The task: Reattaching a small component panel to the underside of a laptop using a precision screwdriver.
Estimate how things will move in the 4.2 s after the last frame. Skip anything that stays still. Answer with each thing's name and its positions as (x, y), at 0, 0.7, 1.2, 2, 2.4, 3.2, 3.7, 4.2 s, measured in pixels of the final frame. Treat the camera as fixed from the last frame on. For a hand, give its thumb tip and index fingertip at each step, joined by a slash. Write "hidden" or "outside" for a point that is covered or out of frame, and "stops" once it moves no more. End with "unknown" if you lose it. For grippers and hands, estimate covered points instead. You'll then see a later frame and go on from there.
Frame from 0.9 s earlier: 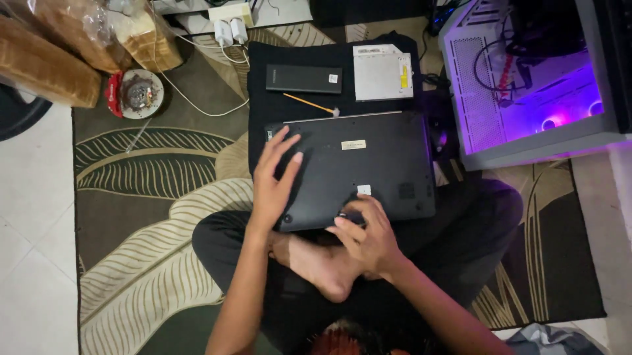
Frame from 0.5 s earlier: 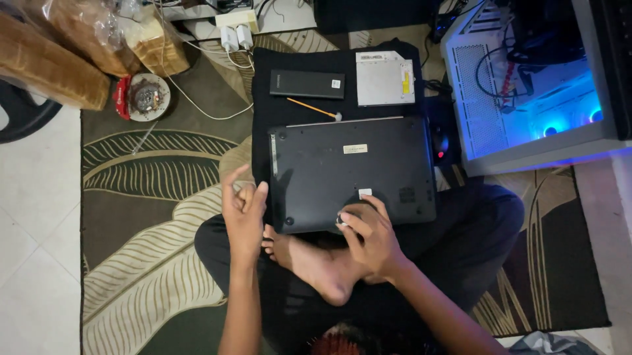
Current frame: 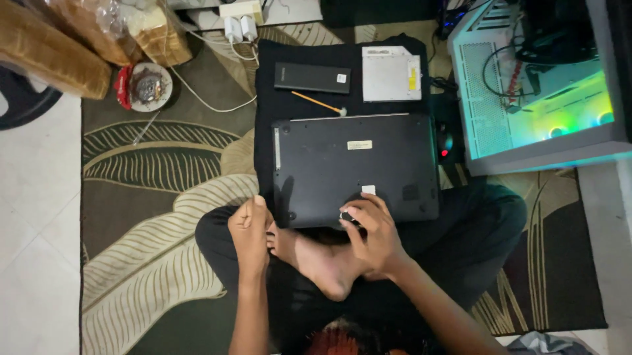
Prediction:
small black precision screwdriver: (349, 216) (291, 215) (281, 216) (285, 215) (290, 203) (283, 181) (278, 166) (282, 165)
left hand: (260, 196)/(259, 230) (266, 228)/(262, 219) (274, 221)/(288, 226) (272, 219)/(293, 228) (276, 219)/(294, 223) (276, 220)/(302, 227) stops
right hand: (341, 220)/(348, 208) (287, 223)/(295, 202) (277, 233)/(266, 224) (281, 224)/(265, 215) (285, 213)/(292, 188) (275, 177)/(263, 167) (269, 177)/(260, 167) (266, 179)/(262, 163)

